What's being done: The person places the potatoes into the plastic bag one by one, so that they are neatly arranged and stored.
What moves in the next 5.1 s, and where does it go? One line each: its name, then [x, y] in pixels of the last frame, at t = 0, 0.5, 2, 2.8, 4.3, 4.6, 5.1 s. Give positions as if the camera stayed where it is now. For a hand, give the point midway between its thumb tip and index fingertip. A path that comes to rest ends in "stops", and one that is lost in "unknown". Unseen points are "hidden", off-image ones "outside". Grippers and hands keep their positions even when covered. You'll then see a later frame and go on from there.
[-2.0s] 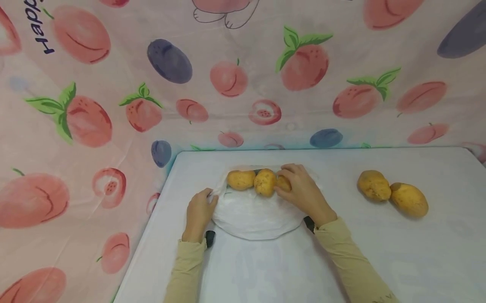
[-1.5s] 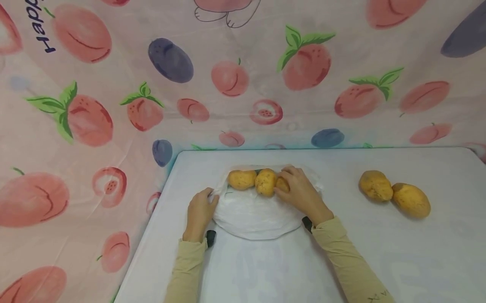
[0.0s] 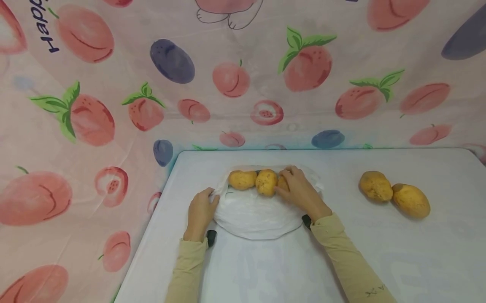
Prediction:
yellow potato: [376, 186] [376, 186] [376, 186] [376, 186] [373, 185] [372, 184] [363, 181]
right hand: [278, 182] [282, 183] [322, 181] [345, 180] [363, 185] [362, 184] [354, 179]

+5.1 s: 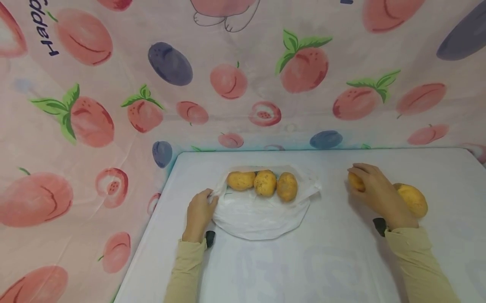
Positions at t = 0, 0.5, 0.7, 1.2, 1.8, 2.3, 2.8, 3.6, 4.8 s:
yellow potato: [360, 181] [347, 177] [341, 176] [321, 174] [306, 175] [286, 181] [270, 187] [251, 193] [238, 196]
right hand: [352, 179] [338, 176] [332, 175] [314, 174] [298, 175] [278, 182] [264, 188] [244, 196] [232, 199]

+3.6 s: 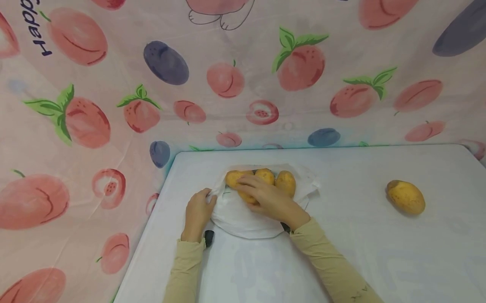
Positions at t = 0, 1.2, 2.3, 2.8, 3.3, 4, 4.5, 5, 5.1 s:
yellow potato: [249, 192] [236, 195] stops
right hand: [242, 196] [230, 199] [231, 201] [239, 202] [253, 200] [281, 192] [303, 182] [323, 181] [327, 181]

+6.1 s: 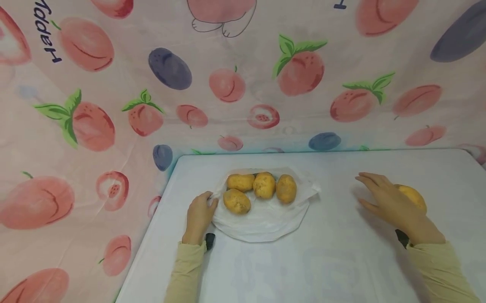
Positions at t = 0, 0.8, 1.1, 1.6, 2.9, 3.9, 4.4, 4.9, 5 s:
yellow potato with a dark end: [411, 198] [404, 199] [402, 199] [399, 196] [350, 185] [326, 183] [314, 182] [296, 185] [293, 186]
right hand: [359, 190] [385, 196] [394, 196] [391, 193] [343, 184] [318, 182] [306, 181] [288, 185] [285, 187]

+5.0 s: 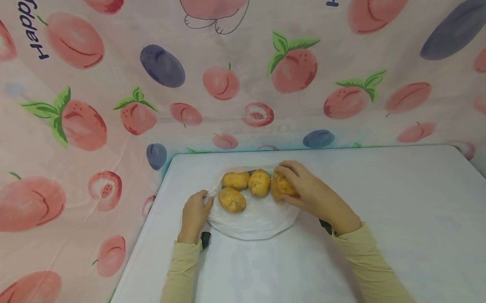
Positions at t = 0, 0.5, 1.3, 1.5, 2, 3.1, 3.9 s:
yellow potato with a dark end: [288, 183] [271, 189] [258, 200] [257, 204] [254, 207] [253, 207] hidden
right hand: [279, 184] [263, 190] [251, 202] [249, 204] stops

